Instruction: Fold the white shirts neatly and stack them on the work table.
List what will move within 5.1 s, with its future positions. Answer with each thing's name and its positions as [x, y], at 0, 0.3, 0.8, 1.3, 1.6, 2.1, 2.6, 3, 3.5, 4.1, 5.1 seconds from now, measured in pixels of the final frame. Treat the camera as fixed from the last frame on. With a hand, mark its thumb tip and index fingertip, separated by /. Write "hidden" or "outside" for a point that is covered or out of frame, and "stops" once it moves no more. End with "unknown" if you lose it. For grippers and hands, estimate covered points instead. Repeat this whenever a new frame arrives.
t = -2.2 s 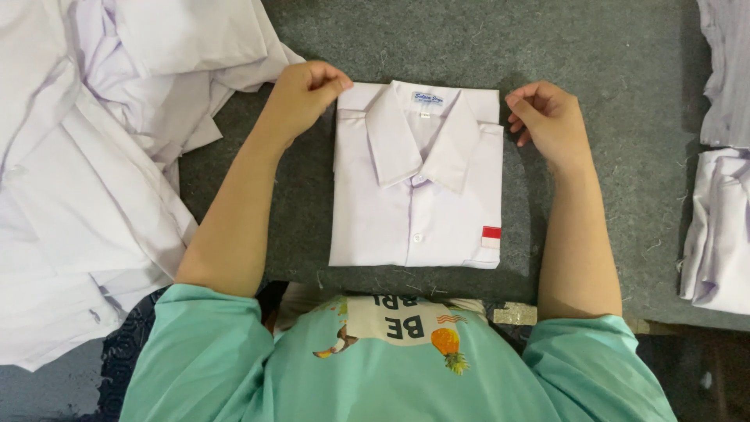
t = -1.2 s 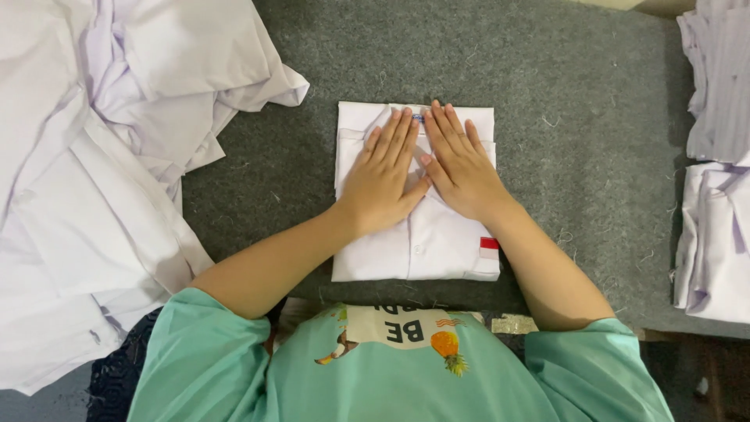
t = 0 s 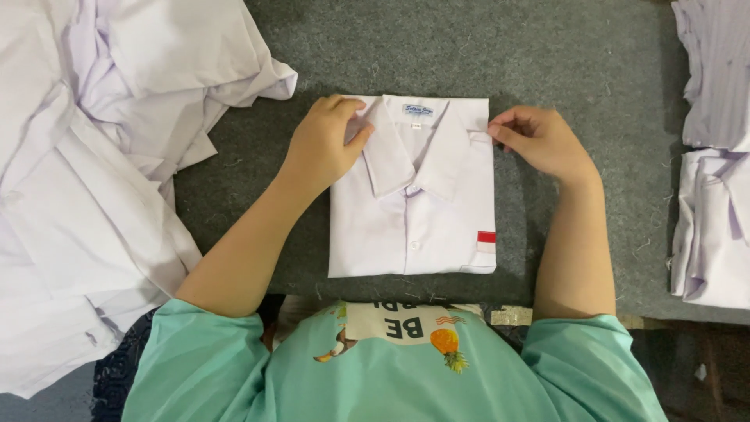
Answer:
left hand: [371, 132]/[364, 110] [355, 139]/[341, 128] [340, 141]/[340, 130] [330, 121]/[339, 115] [341, 122]/[343, 118] [344, 123]/[345, 126] [343, 122]/[339, 131] [343, 121]/[335, 132] [340, 110]/[344, 105] [451, 259]/[472, 205] [452, 259]/[473, 205]
right hand: [491, 132]/[491, 127] [484, 139]/[492, 148] [487, 137]/[486, 137] [487, 132]/[487, 141] [490, 132]/[490, 138] [481, 136]/[479, 139] [479, 115]/[508, 144] [468, 107]/[493, 147] [479, 105]/[498, 136] [485, 138]/[493, 148] [462, 134]/[471, 129]

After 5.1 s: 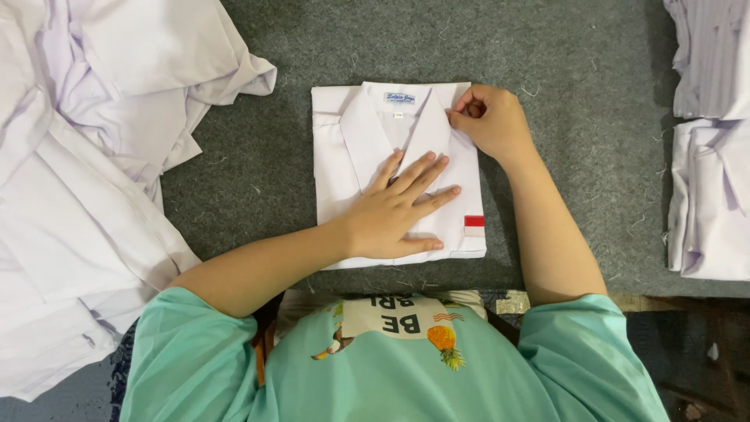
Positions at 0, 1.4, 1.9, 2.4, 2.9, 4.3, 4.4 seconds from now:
left hand: [441, 245]/[460, 190] [413, 149]/[419, 136] [414, 156]/[422, 144] [425, 165]/[430, 129] [424, 169]/[427, 133] [359, 92]/[362, 94] [357, 89]/[359, 93]
right hand: [447, 120]/[456, 114] [447, 123]/[446, 124] [456, 116]/[447, 114] [467, 114]/[467, 116] [474, 116]/[473, 111] [429, 99]/[431, 105] [428, 98]/[432, 100]

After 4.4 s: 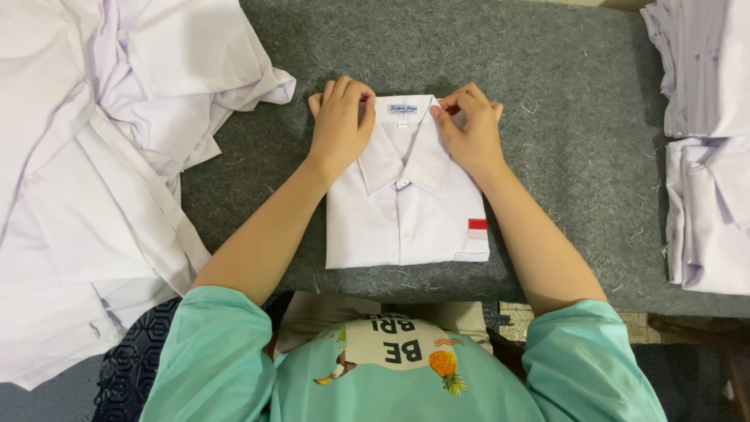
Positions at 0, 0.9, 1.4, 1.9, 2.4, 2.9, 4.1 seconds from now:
left hand: [369, 101]/[371, 104] [375, 100]/[386, 102] [393, 96]/[387, 103] [398, 89]/[392, 96] [335, 41]/[340, 22] [342, 114]/[321, 104] [408, 183]/[407, 144]
right hand: [435, 111]/[439, 113] [433, 112]/[439, 109] [439, 110]/[441, 111] [441, 110]/[441, 111] [446, 107]/[446, 105] [464, 113]/[473, 116] [428, 171]/[442, 137]

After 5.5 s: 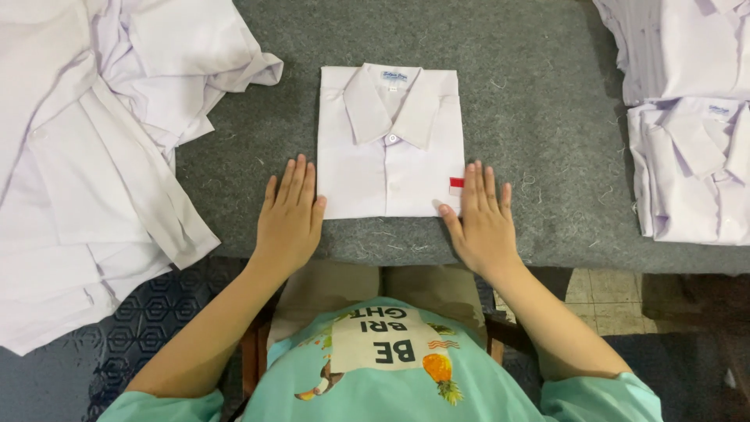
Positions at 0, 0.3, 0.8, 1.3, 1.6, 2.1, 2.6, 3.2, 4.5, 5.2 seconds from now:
left hand: [323, 200]/[311, 168] [330, 215]/[313, 211] [325, 215]/[311, 217] [324, 213]/[317, 216] [323, 213]/[314, 218] [368, 228]/[373, 199] [386, 248]/[396, 225] [393, 220]/[393, 195] [388, 206]/[387, 188] [410, 194]/[403, 135]
right hand: [441, 208]/[469, 170] [422, 240]/[437, 193] [469, 219]/[474, 209] [467, 213]/[462, 213] [469, 219]/[464, 222] [448, 218]/[445, 198] [402, 246]/[392, 222] [400, 204]/[401, 207] [402, 201]/[404, 184] [408, 151]/[411, 107]

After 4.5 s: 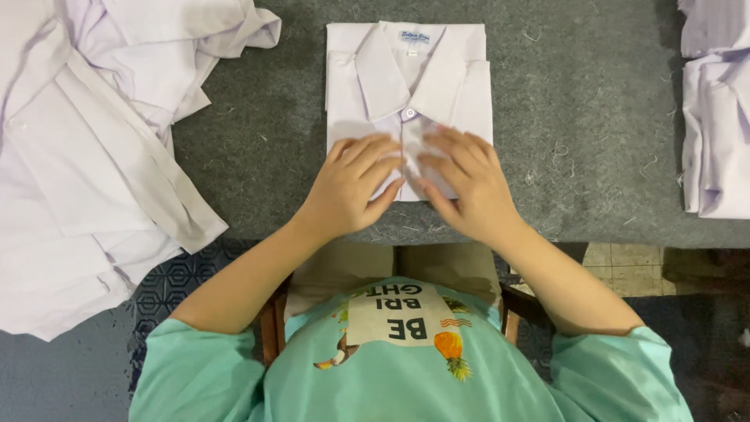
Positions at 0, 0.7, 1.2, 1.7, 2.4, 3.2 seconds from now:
folded white collared shirt with red flag patch: [408, 113] [408, 113] [406, 120] [447, 114] outside outside
left hand: [403, 184]/[402, 164] [427, 169]/[419, 102] [337, 98]/[323, 101] [400, 28]/[384, 57] outside outside
right hand: [419, 180]/[421, 160] [425, 119]/[429, 66] [469, 100]/[482, 105] [520, 79]/[508, 79] outside outside

